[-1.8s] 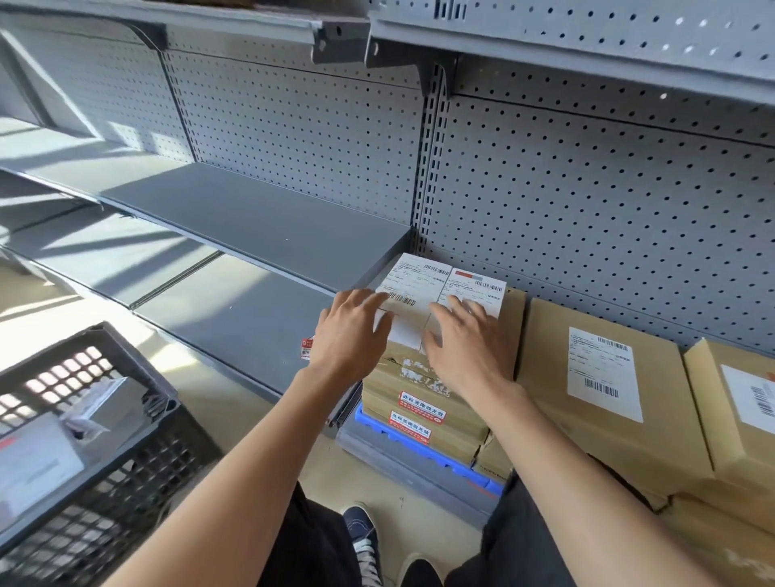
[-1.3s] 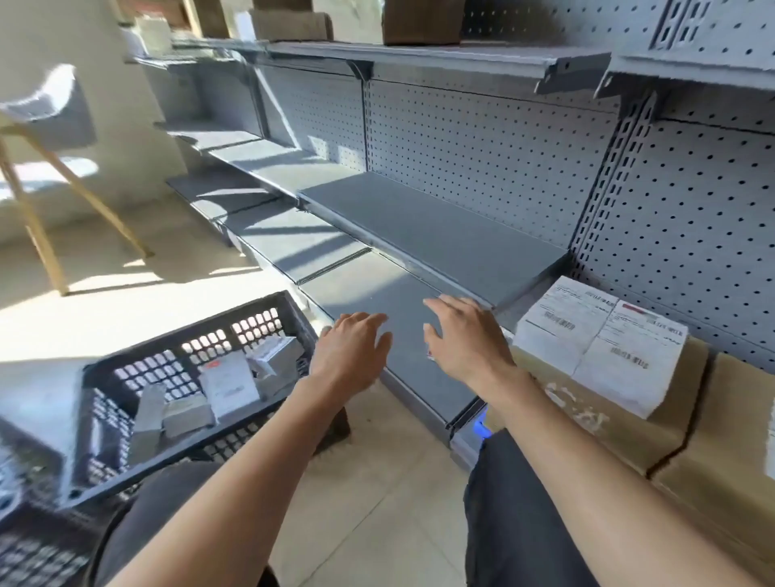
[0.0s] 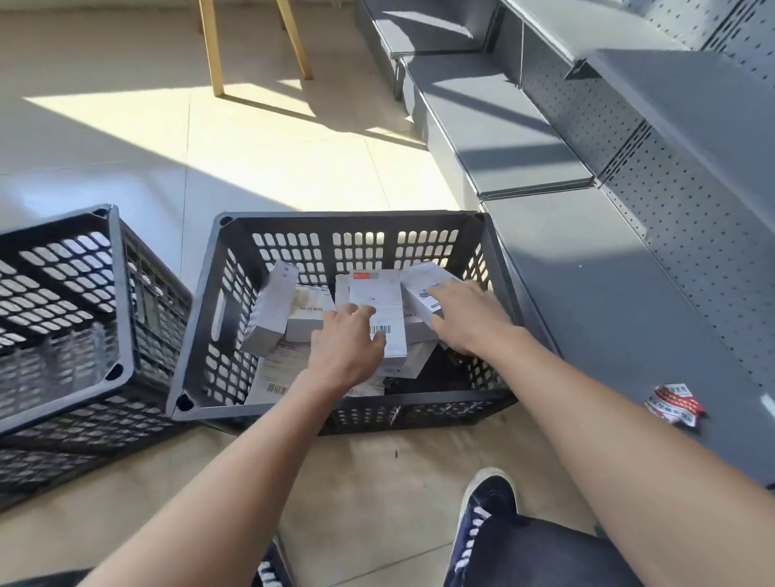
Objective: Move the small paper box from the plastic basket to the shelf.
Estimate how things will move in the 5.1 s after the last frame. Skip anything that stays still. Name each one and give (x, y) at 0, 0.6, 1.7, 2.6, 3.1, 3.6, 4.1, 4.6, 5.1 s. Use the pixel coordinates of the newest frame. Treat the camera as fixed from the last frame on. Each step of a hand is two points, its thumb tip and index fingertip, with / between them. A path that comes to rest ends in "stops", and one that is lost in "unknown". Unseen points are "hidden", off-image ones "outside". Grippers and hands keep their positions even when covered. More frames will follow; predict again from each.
white box with red and grey corner mark: (377, 309) (375, 304) (369, 291) (591, 311) outside hidden hidden hidden hidden
white box with product pictures and hang tab: (430, 290) (430, 290) (434, 284) (768, 352) outside hidden hidden hidden outside
left hand: (381, 329)/(370, 307) (407, 331)/(388, 301) (402, 336)/(385, 297) (663, 468)/(656, 343) outside unknown
right hand: (433, 311)/(431, 290) (423, 308)/(427, 287) (420, 309)/(438, 273) outside unknown

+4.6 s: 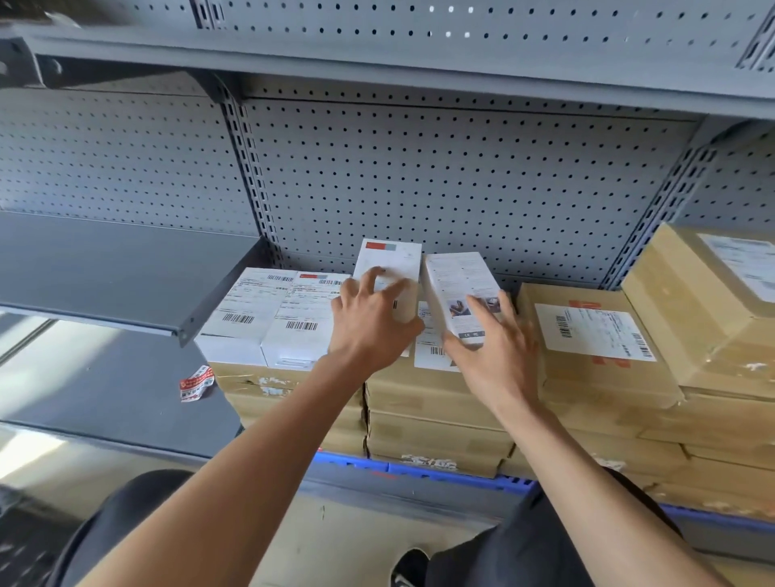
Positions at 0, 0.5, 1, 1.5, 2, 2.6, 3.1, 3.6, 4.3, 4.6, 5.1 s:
white box with red and grey corner mark: (387, 282) (380, 313) (373, 317) (373, 318) stops
white box with product pictures and hang tab: (465, 295) (451, 318) (449, 320) (447, 321) (442, 319) (463, 302) (482, 293) (474, 310) (441, 330) (439, 330) (430, 324)
left hand: (418, 320)/(407, 280) (412, 343)/(400, 307) (405, 343)/(392, 322) (406, 330)/(390, 318) (418, 354)/(431, 298) (425, 321)/(419, 272) (459, 272)/(466, 271) (433, 316)/(439, 297) (415, 329)/(411, 308) (399, 328)/(406, 317) (397, 336)/(404, 316)
right hand: (446, 334)/(470, 296) (435, 355)/(457, 317) (434, 358)/(456, 320) (434, 358)/(456, 322) (438, 352)/(458, 310) (486, 317)/(524, 270) (479, 317)/(564, 256) (473, 331)/(491, 288) (450, 336)/(451, 317) (429, 346)/(435, 322) (415, 340)/(424, 317)

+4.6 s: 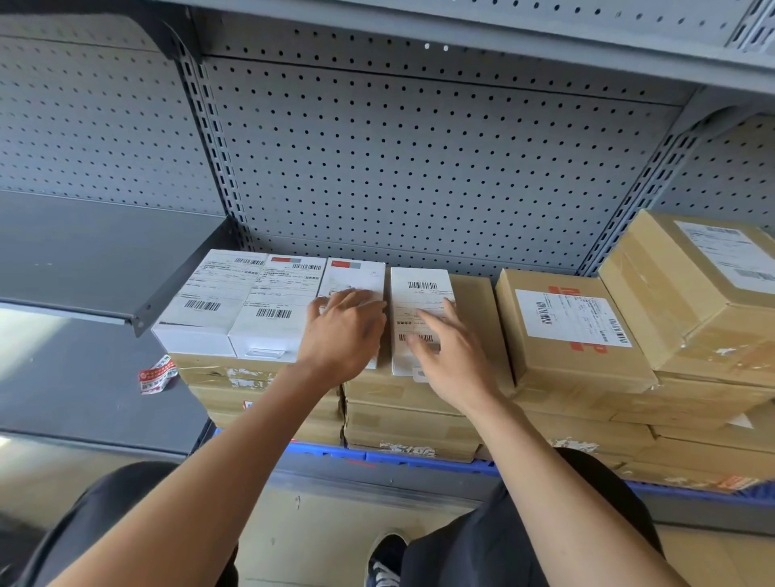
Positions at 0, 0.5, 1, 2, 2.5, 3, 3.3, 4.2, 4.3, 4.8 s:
left hand: (379, 315)/(385, 303) (377, 324)/(384, 302) (377, 325)/(382, 309) outside outside outside outside outside outside outside
right hand: (410, 333)/(416, 308) (396, 328)/(404, 303) (397, 328)/(407, 304) outside outside outside outside outside outside outside

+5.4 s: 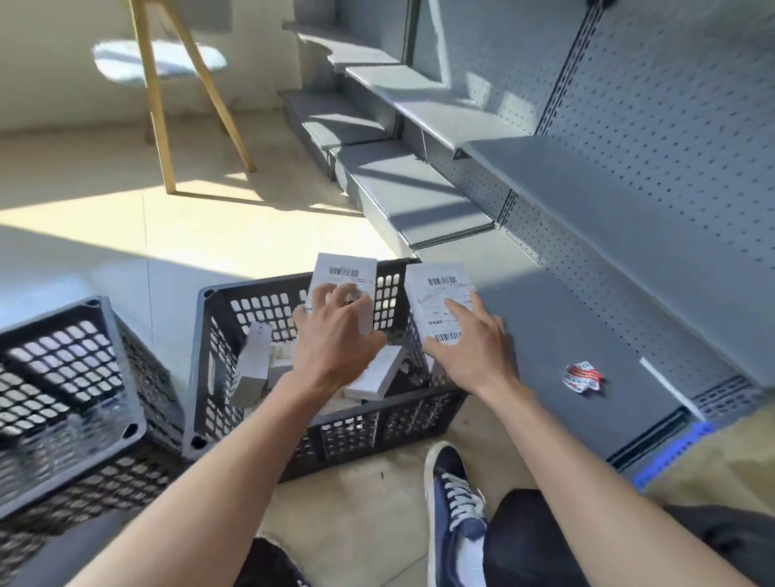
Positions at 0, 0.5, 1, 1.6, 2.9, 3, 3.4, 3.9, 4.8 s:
white box with barcode and small dark picture: (341, 294) (467, 274) (706, 322) outside outside outside outside outside outside
white box with two-barcode label: (442, 303) (602, 297) outside outside outside outside outside outside outside
left hand: (381, 333)/(371, 309) (514, 335)/(503, 291) (750, 409)/(733, 337) outside outside outside outside outside outside
right hand: (424, 338)/(447, 296) (575, 347)/(610, 290) outside outside outside outside outside outside outside

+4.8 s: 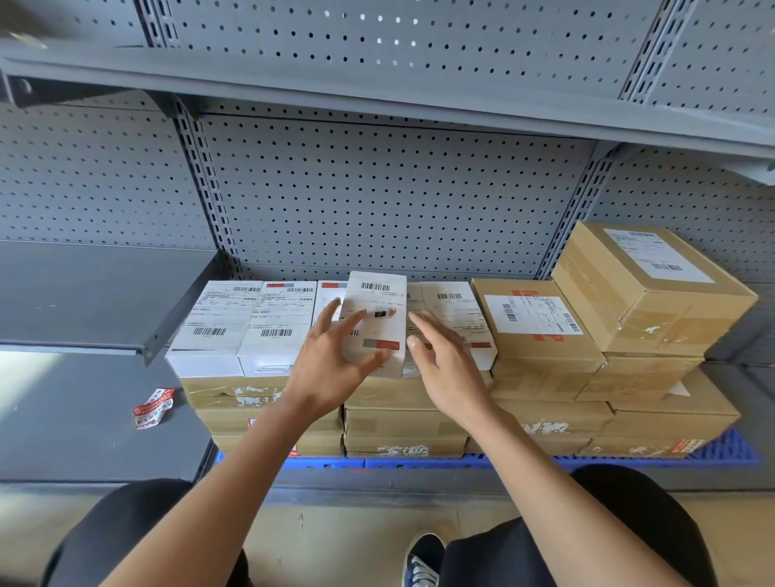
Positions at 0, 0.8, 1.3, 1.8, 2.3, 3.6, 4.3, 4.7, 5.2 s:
white box with barcode and small dark picture: (374, 320) (466, 295) (531, 294) (530, 302) (531, 303) (533, 308) hidden hidden hidden
left hand: (389, 351)/(366, 309) (453, 344)/(450, 300) (517, 337)/(518, 303) (522, 337)/(522, 307) (522, 342)/(518, 313) (441, 334)/(430, 311) outside/(3, 414) outside outside
right hand: (415, 338)/(412, 312) (470, 330)/(466, 301) (537, 324)/(529, 302) (536, 326)/(526, 303) (534, 327)/(522, 303) (486, 331)/(479, 316) (74, 413)/(68, 385) outside outside

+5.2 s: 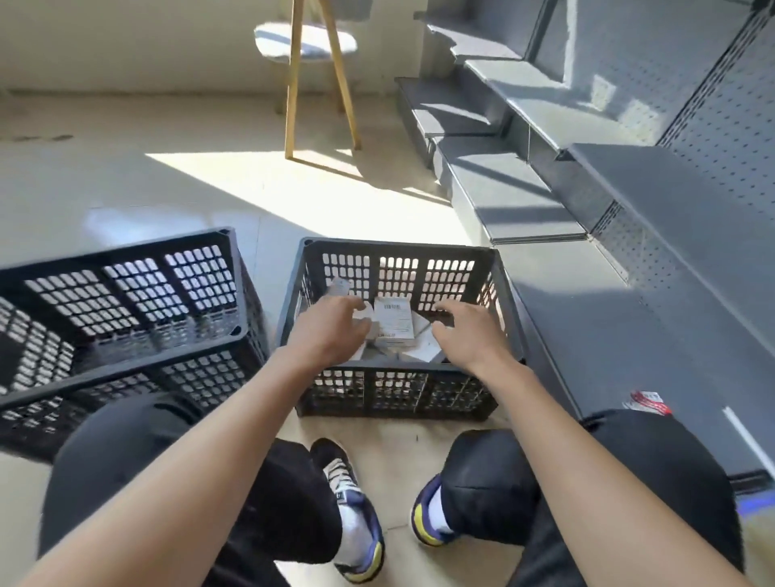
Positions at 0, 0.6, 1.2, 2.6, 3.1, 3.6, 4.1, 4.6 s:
white box with plain narrow side: (335, 292) (335, 292) (334, 301) (335, 306) (345, 291) (378, 261) (494, 236) (660, 264)
white box with red stripe and shipping label: (362, 315) (362, 315) (362, 315) (363, 314) (380, 305) (437, 288) (585, 282) outside
left hand: (372, 315)/(367, 303) (353, 312)/(342, 295) (337, 329)/(338, 310) (332, 327)/(334, 303) (349, 314)/(346, 292) (378, 295)/(375, 259) (484, 288)/(495, 240) (651, 339)/(680, 276)
right hand: (438, 322)/(435, 302) (402, 326)/(402, 311) (359, 325)/(356, 304) (343, 325)/(358, 311) (362, 317)/(376, 300) (413, 315)/(432, 288) (544, 322)/(573, 288) (723, 396)/outside

